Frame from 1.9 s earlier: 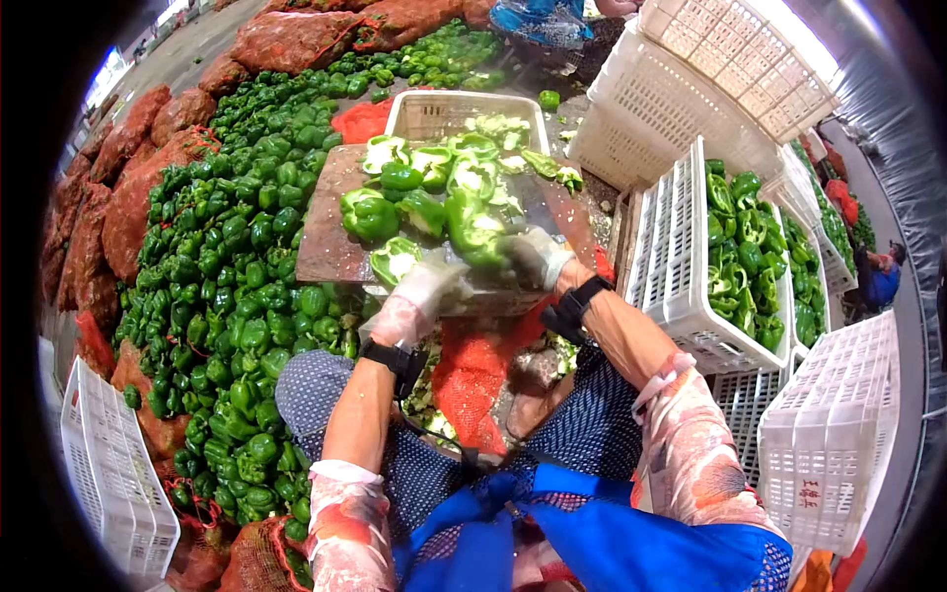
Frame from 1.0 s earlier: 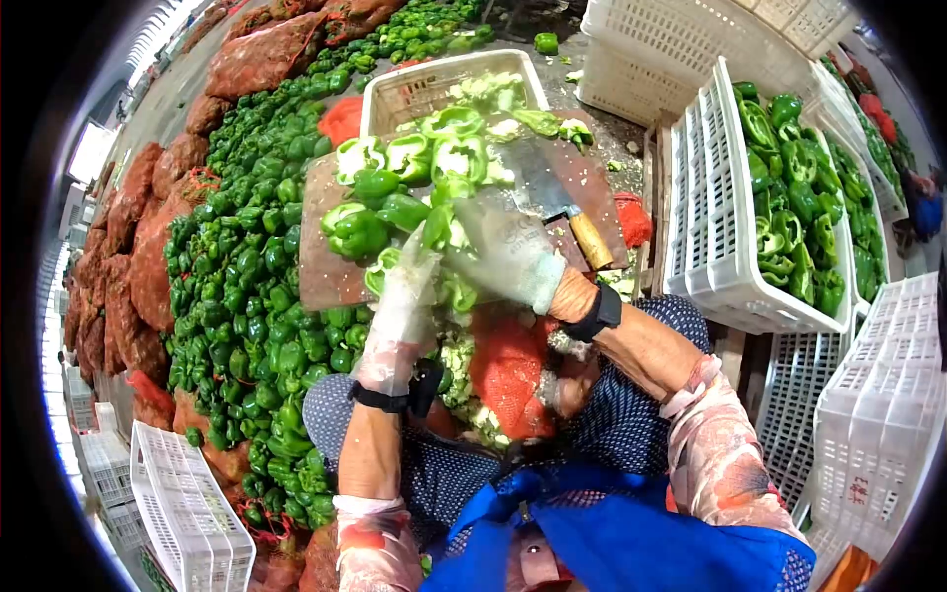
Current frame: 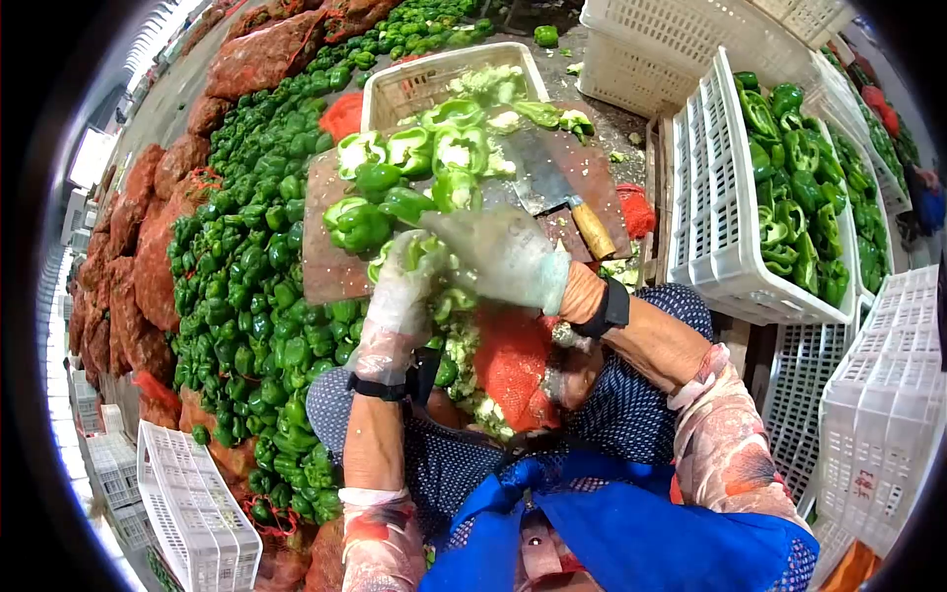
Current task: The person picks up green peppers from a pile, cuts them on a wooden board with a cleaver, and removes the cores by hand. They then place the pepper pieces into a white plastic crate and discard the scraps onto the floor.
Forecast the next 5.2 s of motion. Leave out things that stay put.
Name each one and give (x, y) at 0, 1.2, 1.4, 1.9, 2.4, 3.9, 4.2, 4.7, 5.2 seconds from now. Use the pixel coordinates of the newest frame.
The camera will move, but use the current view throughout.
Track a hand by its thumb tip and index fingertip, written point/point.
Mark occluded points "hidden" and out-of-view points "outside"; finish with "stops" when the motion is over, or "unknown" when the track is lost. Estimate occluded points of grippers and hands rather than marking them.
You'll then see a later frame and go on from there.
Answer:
green pepper half: (436, 269) (421, 263) (418, 260) (419, 250) (422, 240) hidden hidden hidden hidden
green pepper half: (456, 189) (456, 189) (456, 189) (456, 189) (456, 189) (442, 212) (445, 210) (428, 237) (422, 248)
left hand: (437, 251)/(432, 233) (405, 231)/(413, 215) (404, 227)/(420, 209) (409, 232)/(422, 209) (373, 227)/(417, 204) (326, 236)/(355, 208) (357, 222)/(381, 206) (428, 237)/(427, 206) (378, 236)/(416, 202)
right hand: (459, 274)/(431, 217) (448, 252)/(439, 224) (443, 289)/(434, 254) (434, 302)/(434, 253) (446, 285)/(433, 241) (463, 201)/(455, 170) (463, 208)/(453, 172) (443, 247)/(442, 202) (477, 169)/(458, 180)

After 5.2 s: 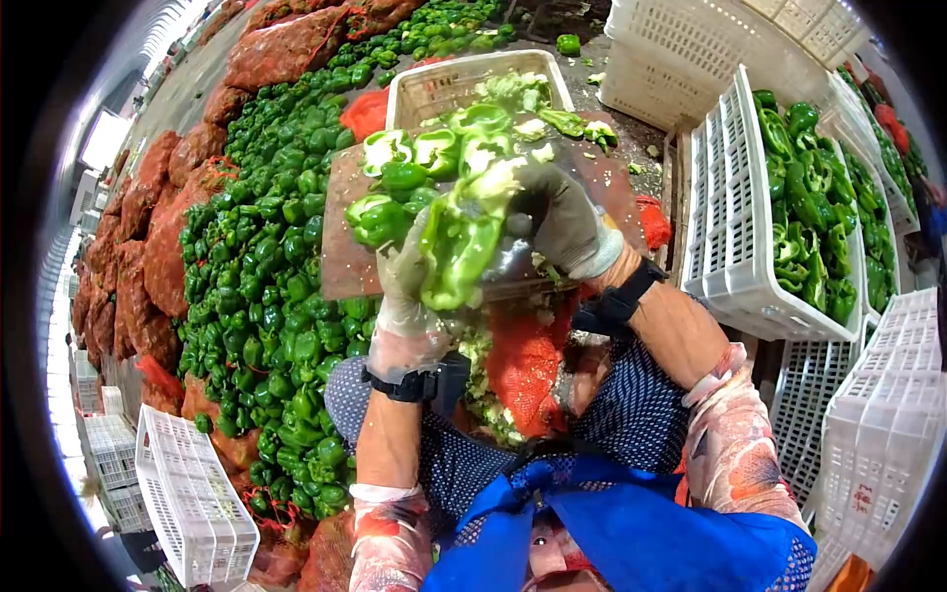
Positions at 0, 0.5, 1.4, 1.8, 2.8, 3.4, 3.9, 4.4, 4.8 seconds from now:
green pepper half: (460, 249) (483, 242) (555, 221) (828, 136) hidden hidden hidden hidden hidden
green pepper half: (485, 154) (485, 154) (485, 154) (485, 154) (422, 219) (442, 209) (425, 214) (417, 212) (411, 210)
left hand: (416, 235)/(450, 204) (472, 240)/(466, 198) (404, 216)/(452, 186) (351, 229)/(404, 198) (349, 225)/(399, 198) (399, 204)/(421, 185) (375, 228)/(410, 198) (414, 227)/(444, 210) (401, 209)/(414, 177)
right hand: (514, 175)/(494, 185) (507, 177)/(505, 156) (494, 233)/(500, 197) (725, 101)/(694, 80) (418, 195)/(425, 160) (426, 267)/(427, 241) (433, 247)/(421, 225) (447, 234)/(451, 203) (469, 218)/(469, 179)

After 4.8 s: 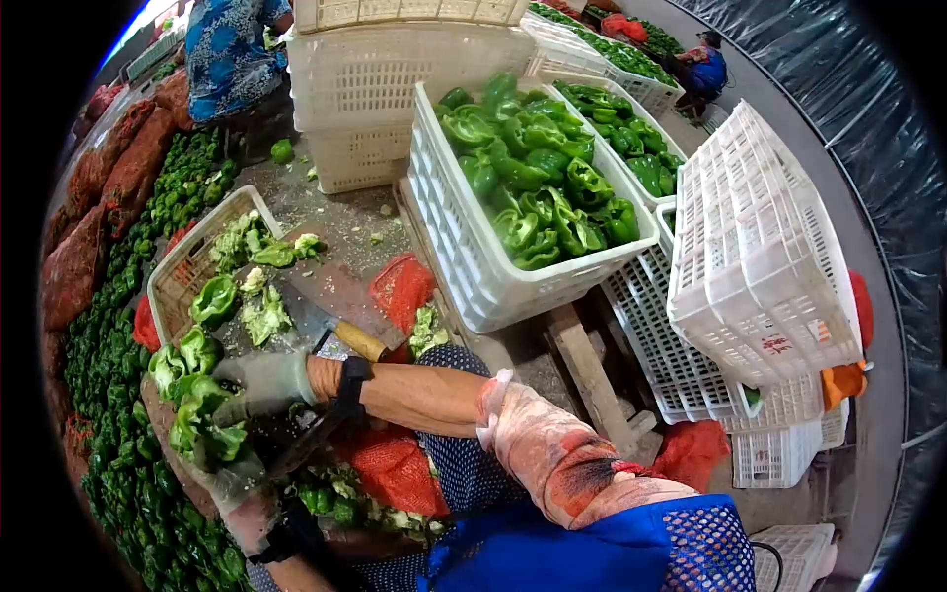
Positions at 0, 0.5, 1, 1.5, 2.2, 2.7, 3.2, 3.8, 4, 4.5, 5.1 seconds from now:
green pepper half: (204, 419) (247, 372) hidden hidden hidden hidden hidden hidden hidden hidden hidden
green pepper half: (216, 408) (216, 408) (216, 408) (183, 390) (211, 469) (223, 449) (229, 462) (230, 466) (230, 464) (227, 460) (208, 466)
left hand: (184, 439)/(182, 400) (168, 458)/(181, 395) (161, 507)/(167, 449) (151, 483)/(159, 445) (170, 469)/(185, 426) (205, 455)/(194, 422) (197, 452)/(208, 423) (227, 468)/(219, 431) (218, 473)/(227, 447) (227, 440)/(209, 414) (167, 486)/(186, 433)
right hand: (232, 412)/(219, 373) (274, 370)/(262, 360) (221, 352)/(224, 338) (221, 427)/(206, 404) (225, 469)/(202, 444) (255, 455)/(210, 427) (238, 479)/(214, 439) (250, 495)/(211, 450) (243, 507)/(207, 454) (255, 490)/(239, 437) (246, 380)/(222, 322)

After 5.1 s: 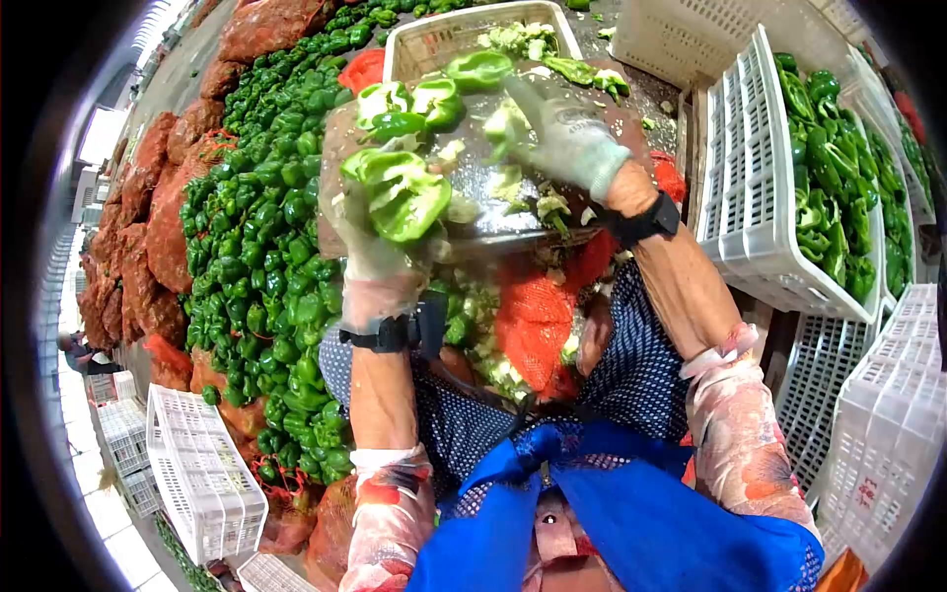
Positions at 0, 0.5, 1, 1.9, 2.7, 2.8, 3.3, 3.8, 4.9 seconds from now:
green pepper half: (402, 195) (474, 123) (848, 83) hidden hidden hidden hidden hidden hidden
green pepper half: (416, 223) (416, 223) (416, 223) (437, 207) (421, 198) (419, 199) (428, 155) (804, 56) hidden
left hand: (323, 190)/(399, 150) (359, 170)/(409, 136) (271, 209)/(324, 161) (421, 203)/(418, 185) (371, 174)/(415, 147) (359, 179)/(417, 143) (373, 155)/(407, 125) (321, 175)/(392, 138) (343, 152)/(395, 133)
right hand: (499, 147)/(506, 82) (520, 96)/(469, 101) (847, 107)/(829, 79) (440, 235)/(440, 202) (413, 204)/(404, 200) (423, 180)/(416, 164) (456, 172)/(451, 136) (770, 54)/(737, 32) (576, 54)/(576, 55)

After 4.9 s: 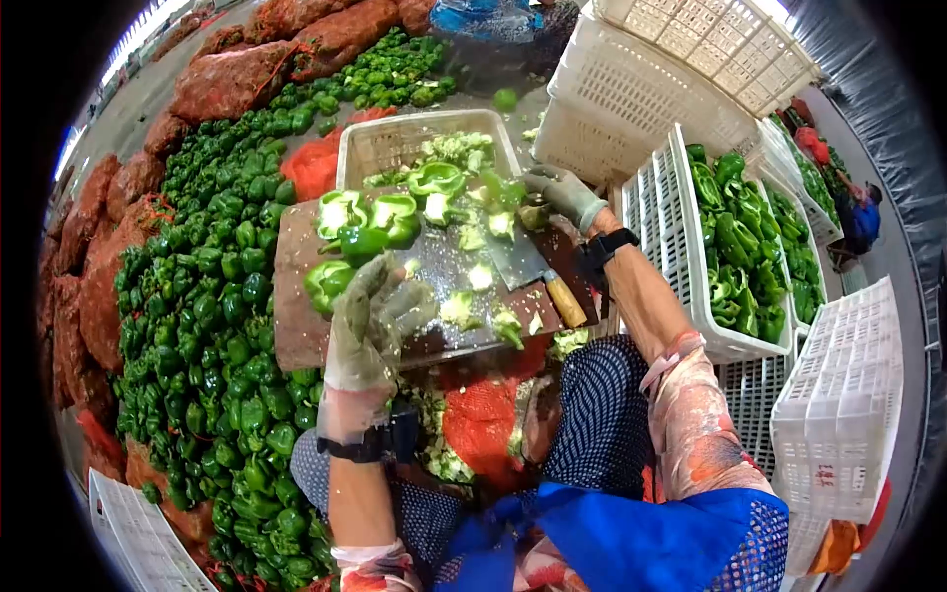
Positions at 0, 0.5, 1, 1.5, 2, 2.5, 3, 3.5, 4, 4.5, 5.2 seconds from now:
cleaver with wooden handle: (537, 271) (536, 270) (515, 335) (540, 196) (478, 192) (525, 289) (569, 208) (487, 224) (495, 233) stops
green pepper half: (436, 182) (436, 182) (436, 182) (436, 182) (436, 182) (436, 182) (436, 182) (436, 182) (420, 242) (440, 276) (420, 304)
left hand: (352, 280)/(385, 260) (344, 286)/(376, 267) (343, 285)/(371, 266) (342, 280)/(370, 265) (325, 282)/(357, 261) (335, 282)/(363, 264) (327, 286)/(356, 266) (272, 305)/(300, 277) (302, 294)/(331, 271) (405, 294)/(410, 291) (432, 301)/(422, 269)
right hand: (528, 179)/(524, 177) (547, 284)/(560, 262) (561, 341)/(542, 316) (562, 215)/(565, 192) (517, 202)/(500, 181) (566, 287)/(549, 264) (566, 232)/(579, 214) (496, 239)/(503, 218) (418, 253)/(421, 246) (449, 298)/(448, 288) (446, 297)/(446, 260)

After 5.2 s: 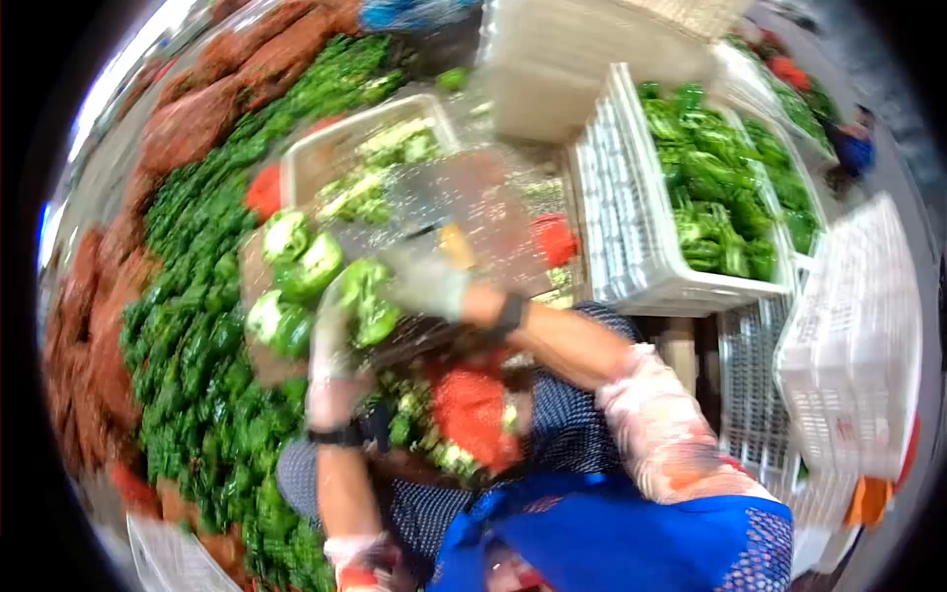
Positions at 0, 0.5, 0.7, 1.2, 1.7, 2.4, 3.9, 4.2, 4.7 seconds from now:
green pepper half: (368, 300) (631, 101) hidden hidden hidden hidden hidden hidden hidden
green pepper half: (315, 262) (315, 262) (315, 262) (320, 259) (306, 337) (306, 313) (317, 335) (337, 342) (319, 326)
left hand: (358, 297)/(353, 267) (307, 314)/(306, 283) (249, 326)/(259, 302) (241, 334)/(252, 303) (298, 319)/(287, 290) (259, 306)/(291, 274) (263, 334)/(302, 280) (298, 314)/(315, 282) (265, 310)/(297, 280)
right hand: (381, 289)/(380, 254) (596, 126)/(564, 125) (540, 131)/(506, 125) (340, 278)/(328, 268) (324, 359)/(315, 336) (345, 276)/(337, 241) (340, 273)/(333, 244) (340, 331)/(326, 312) (348, 338)/(338, 306)

